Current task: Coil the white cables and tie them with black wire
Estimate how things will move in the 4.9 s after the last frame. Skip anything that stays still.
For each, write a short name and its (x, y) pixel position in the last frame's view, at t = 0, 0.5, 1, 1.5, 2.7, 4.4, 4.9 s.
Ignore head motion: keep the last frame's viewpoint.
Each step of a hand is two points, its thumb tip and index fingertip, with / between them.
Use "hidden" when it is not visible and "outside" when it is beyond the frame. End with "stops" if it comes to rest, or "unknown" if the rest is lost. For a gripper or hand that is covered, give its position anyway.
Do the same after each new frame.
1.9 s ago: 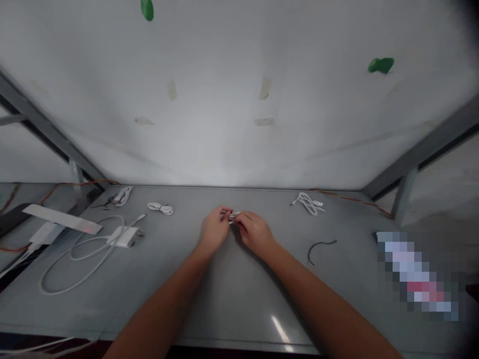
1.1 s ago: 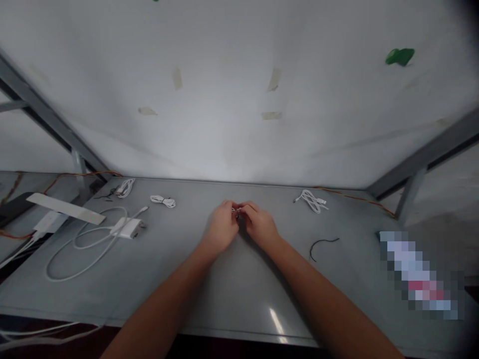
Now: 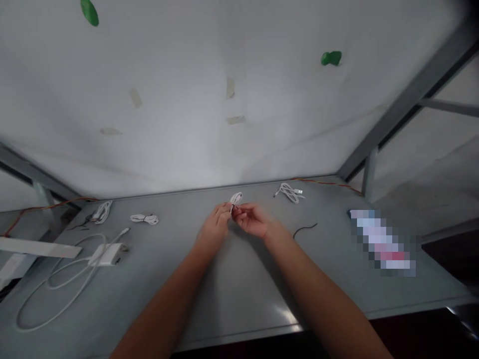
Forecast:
white cable bundle with black tie: (235, 203) (226, 209) (224, 212) (224, 212) (207, 203) (154, 216) (154, 216)
white USB cable: (289, 192) (289, 192) (289, 192) (289, 192) (283, 190) (227, 233) (208, 203)
left hand: (226, 215)/(233, 218) (231, 219)/(231, 210) (204, 212)/(203, 202) (204, 212)/(204, 202) (211, 220)/(221, 210) (213, 203)/(211, 212) (157, 198)/(158, 203)
right hand: (235, 210)/(234, 206) (239, 211)/(234, 202) (237, 211)/(236, 199) (237, 211)/(236, 199) (282, 199)/(285, 193) (244, 199)/(245, 206) unknown

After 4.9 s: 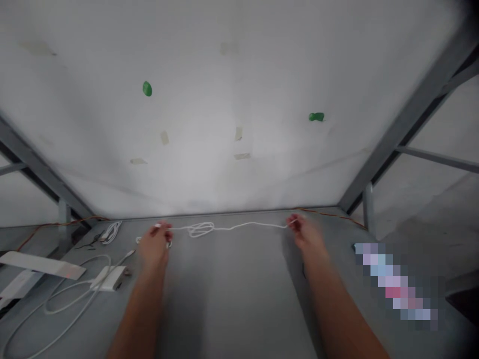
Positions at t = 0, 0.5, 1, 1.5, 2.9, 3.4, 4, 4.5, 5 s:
white USB cable: (213, 228) (241, 239) (234, 239) (228, 256) (240, 263) (245, 259) (235, 270) (236, 261) (226, 255)
left hand: (167, 221)/(166, 226) (83, 239)/(106, 230) (219, 236)/(222, 234) (229, 238)/(231, 237) (228, 245)/(233, 240) (247, 262)/(240, 236) (226, 238)/(228, 245) (222, 228)/(225, 238) unknown

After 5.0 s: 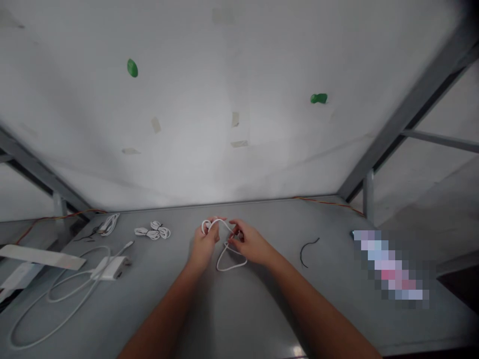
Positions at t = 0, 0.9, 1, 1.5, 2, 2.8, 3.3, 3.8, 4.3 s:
white USB cable: (225, 243) (222, 233) (222, 233) (218, 235) (243, 253) (213, 232) (213, 222) (224, 234) (231, 234)
right hand: (230, 242)/(225, 228) (239, 213)/(238, 231) (239, 213)/(238, 232) (225, 235)/(230, 251) (226, 238)/(238, 248) (241, 224)/(240, 222) (238, 222)/(239, 222) (229, 231)/(232, 235) (229, 243)/(233, 229)

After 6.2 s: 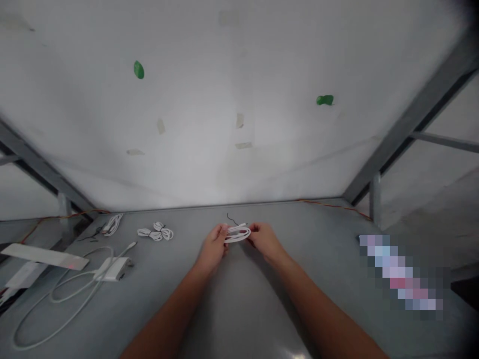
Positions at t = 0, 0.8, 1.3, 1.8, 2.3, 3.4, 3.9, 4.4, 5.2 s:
white USB cable: (237, 234) (229, 235) (231, 239) (233, 234) (231, 234) (230, 234) (228, 232) (235, 235) (234, 236)
black wire tie: (234, 221) (231, 234) (233, 240) (238, 235) (235, 233) (234, 234) (231, 232) (240, 235) (236, 235)
left hand: (228, 222)/(230, 232) (227, 231)/(232, 236) (227, 240)/(238, 236) (241, 242)/(234, 237) (231, 226)/(234, 234) (231, 225)/(234, 231) (229, 224)/(231, 230) (238, 237)/(239, 234) (238, 238)/(230, 232)
right hand: (242, 233)/(247, 236) (237, 239)/(229, 243) (238, 235)/(230, 237) (236, 231)/(240, 236) (232, 234)/(237, 238) (238, 232)/(239, 237) (235, 233)/(230, 236) (238, 236)/(240, 238) (238, 237)/(242, 240)

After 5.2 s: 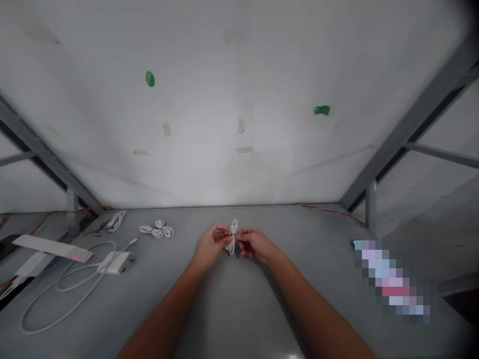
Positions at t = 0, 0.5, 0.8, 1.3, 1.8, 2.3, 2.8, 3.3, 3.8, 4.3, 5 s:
left hand: (236, 238)/(229, 232) (229, 233)/(223, 228) (214, 231)/(215, 224) (210, 228)/(213, 218) stops

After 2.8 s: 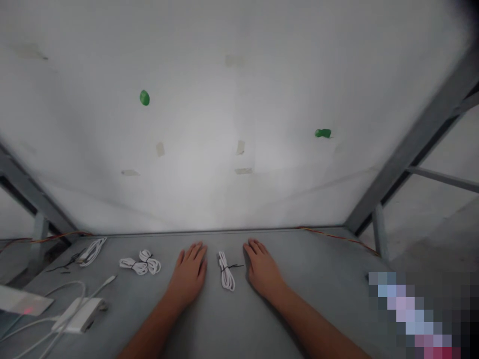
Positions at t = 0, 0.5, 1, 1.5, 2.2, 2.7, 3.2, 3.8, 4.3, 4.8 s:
white USB cable: (226, 270) (226, 270) (226, 270) (226, 270) (226, 270) (224, 273) (201, 257) (221, 268) (218, 267) (223, 273)
black wire tie: (230, 266) (230, 266) (230, 266) (230, 266) (230, 266) (229, 267) (207, 253) (226, 265) (228, 268) (230, 269)
left hand: (203, 261)/(207, 248) (203, 261)/(207, 248) (203, 261)/(207, 248) (204, 261)/(207, 248) (203, 260)/(206, 248) (234, 289)/(226, 255) (215, 263)/(200, 239) (223, 278)/(225, 248) (221, 264)/(216, 250) (233, 284)/(234, 270)
right hand: (254, 263)/(245, 246) (254, 263)/(245, 246) (254, 262)/(245, 246) (254, 261)/(245, 246) (253, 261)/(245, 246) (253, 260)/(245, 246) (253, 253)/(247, 250) (228, 264)/(228, 274) (232, 268)/(230, 274) (230, 271)/(231, 276)

